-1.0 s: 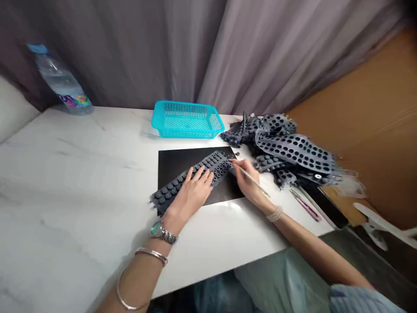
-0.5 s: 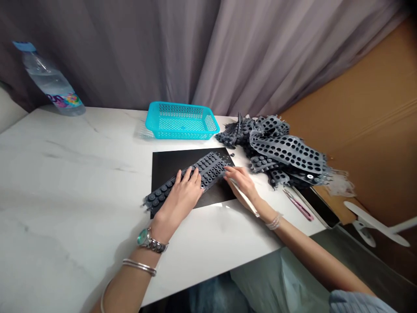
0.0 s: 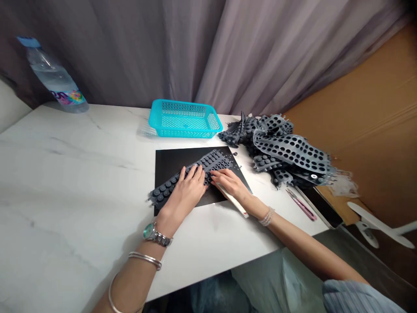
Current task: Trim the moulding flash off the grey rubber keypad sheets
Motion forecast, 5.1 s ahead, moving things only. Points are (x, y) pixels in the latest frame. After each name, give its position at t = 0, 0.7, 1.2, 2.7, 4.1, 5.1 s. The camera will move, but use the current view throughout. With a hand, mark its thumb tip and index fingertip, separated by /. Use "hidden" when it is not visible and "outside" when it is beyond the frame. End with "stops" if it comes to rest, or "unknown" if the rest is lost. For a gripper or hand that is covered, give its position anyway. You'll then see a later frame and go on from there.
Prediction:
white craft knife: (231, 199) (234, 194) (265, 179) (246, 176) (225, 198) (228, 194)
right hand: (215, 184)/(210, 182) (222, 174)/(218, 174) (250, 165)/(249, 167) (228, 165)/(225, 166) (209, 184)/(205, 180) (216, 174)/(211, 172)

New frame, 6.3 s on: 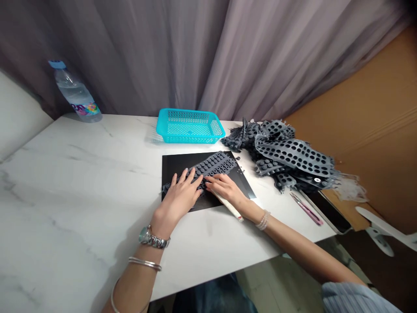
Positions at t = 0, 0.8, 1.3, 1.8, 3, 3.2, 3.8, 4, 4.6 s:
white craft knife: (227, 203) (234, 205) (227, 204) (239, 184) (230, 200) (228, 203) stops
right hand: (211, 190)/(205, 189) (214, 191)/(210, 188) (212, 191)/(207, 189) (220, 175)/(215, 174) (215, 189)/(207, 184) stops

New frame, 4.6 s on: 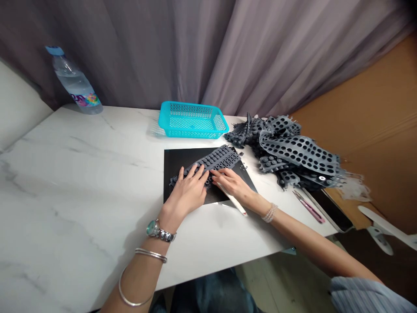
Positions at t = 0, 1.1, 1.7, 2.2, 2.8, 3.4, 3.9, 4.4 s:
white craft knife: (233, 199) (272, 174) (229, 196) (225, 200) (242, 176) (264, 170) (256, 162) (229, 189)
left hand: (204, 185)/(210, 171) (202, 178)/(205, 164) (200, 182)/(204, 169) (199, 182)/(204, 169) (200, 182)/(205, 170) (197, 179)/(199, 165) (203, 180)/(203, 165) (204, 190)/(204, 174)
right hand: (216, 184)/(210, 181) (255, 163)/(251, 163) (212, 182)/(205, 179) (212, 184)/(205, 181) (226, 165)/(223, 165) (247, 161)/(243, 163) (236, 153)/(231, 154) (210, 180)/(204, 176)

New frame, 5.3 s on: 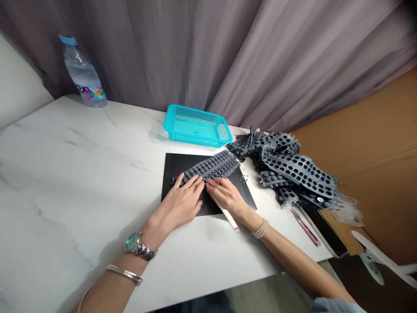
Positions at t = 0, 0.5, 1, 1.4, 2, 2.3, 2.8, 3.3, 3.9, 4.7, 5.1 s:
grey rubber keypad sheet: (205, 170) (206, 171) (206, 171) (205, 171) (206, 171) (205, 173) (205, 175) (209, 174) (208, 173) (208, 174) (207, 179)
white craft knife: (225, 211) (230, 201) (231, 209) (227, 208) (236, 199) (237, 191) (266, 188) (277, 186) (285, 177) (250, 195) (245, 210)
right hand: (211, 194)/(203, 187) (216, 181)/(211, 178) (212, 194)/(206, 188) (211, 193)/(202, 186) (216, 184)/(211, 182) (217, 181)/(213, 180) (250, 176)/(246, 175) (260, 178)/(256, 180) (273, 169)/(263, 172) (243, 176)/(242, 186) (231, 187)/(236, 194)

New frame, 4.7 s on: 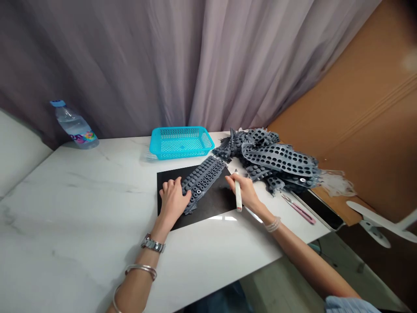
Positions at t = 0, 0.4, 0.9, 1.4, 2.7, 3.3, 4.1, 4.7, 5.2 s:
grey rubber keypad sheet: (199, 183) (194, 188) (197, 187) (197, 186) (198, 191) (198, 192) (200, 195) stops
white craft knife: (238, 192) (230, 208) (224, 216) (225, 222) (307, 215) (237, 216) stops
pink thread snips: (300, 210) (300, 210) (300, 210) (300, 210) hidden (220, 198) (219, 198) stops
left hand: (188, 189)/(183, 179) (195, 189)/(194, 183) (205, 194)/(200, 184) (200, 192)/(196, 184) (203, 192)/(197, 184) (205, 193)/(200, 184) (206, 197)/(203, 188) stops
right hand: (228, 177)/(230, 186) (214, 190)/(221, 195) (214, 202)/(210, 206) (215, 209)/(212, 215) (302, 211)/(304, 210) (219, 206)/(232, 201) (221, 206)/(236, 208) stops

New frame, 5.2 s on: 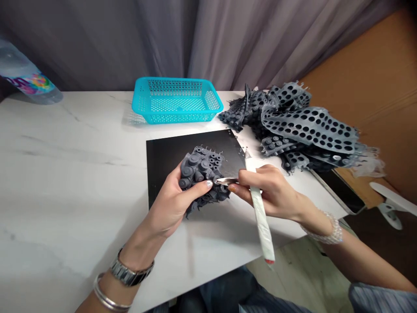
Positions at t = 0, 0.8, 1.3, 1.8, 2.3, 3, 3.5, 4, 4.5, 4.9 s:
grey rubber keypad sheet: (203, 176) (198, 173) (195, 173) (192, 160) (189, 164) (193, 160) (190, 157) (189, 158) (183, 160) (183, 159)
white craft knife: (259, 208) (271, 195) (297, 184) (288, 181) (240, 150) (245, 123) (248, 161) (214, 199) (207, 202) (209, 203)
pink thread snips: (230, 182) (255, 169) (278, 177) (292, 183) (303, 187) stops
left hand: (215, 178)/(208, 162) (213, 173)/(204, 162) (202, 167)/(192, 153) (177, 145)/(180, 140) (144, 138)/(155, 130) (173, 159)/(171, 150) (173, 166)/(173, 148) (177, 193)/(187, 176) (177, 198)/(185, 181) (177, 195)/(185, 182)
right hand: (232, 189)/(254, 197) (253, 174)/(270, 186) (298, 180)/(299, 183) (298, 177)/(295, 177) (226, 160)/(222, 165) (246, 116)/(243, 125) (223, 150)/(217, 141) (193, 183)/(179, 176) (190, 187)/(174, 181) (186, 184)/(176, 179)

